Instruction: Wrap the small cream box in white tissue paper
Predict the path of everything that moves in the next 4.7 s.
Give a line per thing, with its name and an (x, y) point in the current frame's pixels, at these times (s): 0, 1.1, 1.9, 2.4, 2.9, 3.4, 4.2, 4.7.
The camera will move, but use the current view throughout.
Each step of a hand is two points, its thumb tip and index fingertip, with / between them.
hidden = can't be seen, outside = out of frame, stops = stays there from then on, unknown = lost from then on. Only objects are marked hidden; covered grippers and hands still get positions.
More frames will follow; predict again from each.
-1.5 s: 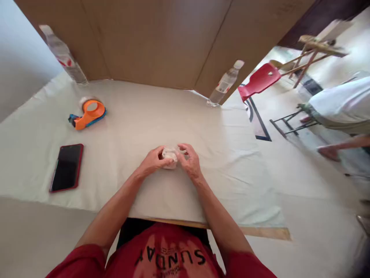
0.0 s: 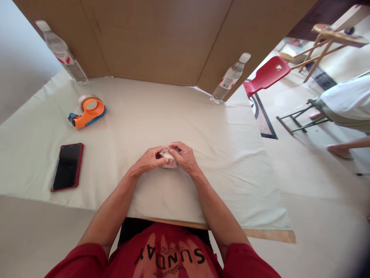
white tissue paper: (169, 158) (168, 156) (170, 155) (169, 152) (169, 152) (170, 151) (174, 144) (169, 143)
left hand: (169, 161)/(172, 153) (168, 155)/(168, 148) (168, 157)/(165, 141) (167, 156)/(164, 140) (168, 159)/(165, 139) (166, 149)/(162, 136) (166, 148)/(155, 132) (148, 142)/(146, 132)
right hand: (171, 150)/(168, 149) (168, 158)/(167, 152) (181, 148)/(178, 146) (173, 145)/(170, 145) (171, 144)/(170, 148) (173, 123)/(173, 127) (182, 141)/(180, 147) (191, 139)/(192, 135)

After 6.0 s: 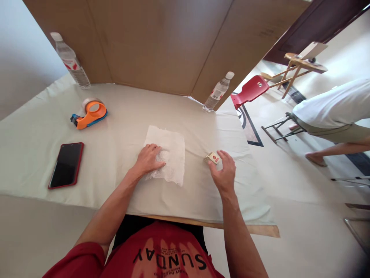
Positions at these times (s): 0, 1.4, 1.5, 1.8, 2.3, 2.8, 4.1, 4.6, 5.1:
small cream box: (213, 158) (169, 151) (165, 152) (165, 153) (165, 154) (176, 162) stops
white tissue paper: (166, 154) (163, 155) (162, 152) (162, 152) (162, 152) (162, 152) (166, 150) (164, 147) (162, 147)
left hand: (162, 162)/(162, 151) (151, 154)/(157, 145) (151, 154)/(157, 145) (152, 154)/(158, 146) (150, 154)/(155, 146) (151, 171)/(155, 166) (159, 155)/(157, 158) (155, 158)/(152, 154) (146, 157)/(138, 152)
right hand: (208, 161)/(213, 151) (171, 156)/(171, 144) (169, 157)/(168, 145) (168, 158)/(168, 146) (166, 158)/(165, 145) (169, 170)/(169, 154) (178, 153)/(177, 154) (165, 164)/(161, 160) (165, 160)/(160, 159)

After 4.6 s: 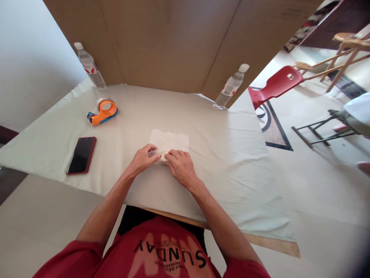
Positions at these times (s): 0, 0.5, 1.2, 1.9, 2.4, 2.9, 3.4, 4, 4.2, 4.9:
small cream box: (164, 158) (164, 158) hidden hidden hidden (171, 159) (170, 160) stops
white tissue paper: (169, 145) (167, 145) (170, 144) (169, 144) (171, 143) (176, 149) stops
left hand: (159, 155)/(157, 151) (151, 154)/(145, 149) (159, 150)/(154, 151) (154, 152)/(152, 153) (157, 153)/(161, 150) (164, 159)/(168, 158) (165, 160)/(169, 158) (165, 159)/(170, 159) stops
right hand: (169, 162)/(165, 158) (169, 158)/(165, 156) (168, 158)/(164, 157) (168, 159)/(163, 157) (168, 161)/(165, 156) (187, 162)/(192, 153) (183, 156)/(190, 150) (184, 150)/(187, 151) (185, 152)/(188, 158) (180, 157)/(186, 144)

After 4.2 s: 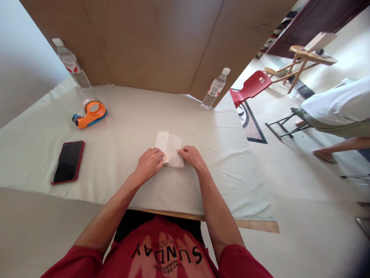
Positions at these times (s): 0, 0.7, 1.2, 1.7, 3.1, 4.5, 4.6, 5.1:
small cream box: (165, 159) (167, 160) hidden hidden hidden (162, 164) (162, 166) (163, 158)
white tissue paper: (170, 148) (168, 147) (163, 144) (160, 143) (162, 149) (161, 163) (162, 165) (163, 156)
left hand: (160, 159)/(164, 159) (161, 161)/(165, 161) (162, 160)/(166, 158) (159, 159)/(159, 154) (164, 159)/(167, 152) (157, 167)/(161, 154) (155, 170)/(161, 155) (160, 153)/(158, 156)
right hand: (178, 150)/(181, 156) (174, 156)/(178, 143) (168, 153)/(173, 144) (166, 162)/(164, 147) (163, 144)/(167, 144) (166, 167)/(160, 164) (163, 171)/(159, 164) (163, 151)/(160, 146)

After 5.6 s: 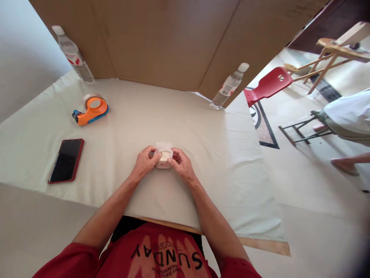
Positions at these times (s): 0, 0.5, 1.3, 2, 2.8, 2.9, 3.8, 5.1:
left hand: (161, 153)/(158, 154) (162, 161)/(162, 156) (164, 165)/(165, 158) (164, 162)/(165, 158) (165, 164)/(167, 155) (164, 164)/(166, 155) (163, 163)/(163, 147) (164, 160)/(165, 150)
right hand: (168, 160)/(169, 152) (168, 158)/(163, 153) (165, 159)/(162, 156) (167, 153)/(165, 160) (166, 151)/(164, 154) (166, 152)/(165, 154) (164, 161)/(168, 148) (163, 166)/(161, 159)

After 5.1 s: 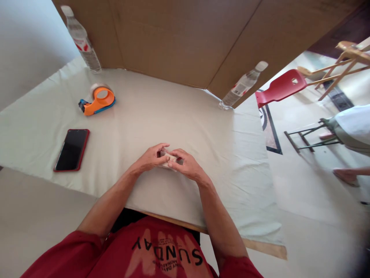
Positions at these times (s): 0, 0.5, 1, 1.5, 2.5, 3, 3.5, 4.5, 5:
small cream box: (170, 161) (170, 160) (169, 153) stops
white tissue paper: (169, 159) (169, 159) (168, 152) stops
left hand: (169, 157)/(170, 146) (168, 156)/(170, 146) (165, 149)/(164, 139) (166, 151)/(164, 140) (166, 153)/(165, 139) (166, 152)/(165, 140) (166, 150)/(165, 139) (168, 151)/(161, 135) (168, 154)/(165, 136)
right hand: (168, 162)/(165, 156) (166, 166)/(166, 155) (166, 159)/(166, 148) (164, 162)/(168, 144) (171, 145)/(171, 147) (168, 159)/(167, 150) (167, 160)/(170, 143) (168, 157)/(170, 138) (172, 148)/(170, 148)

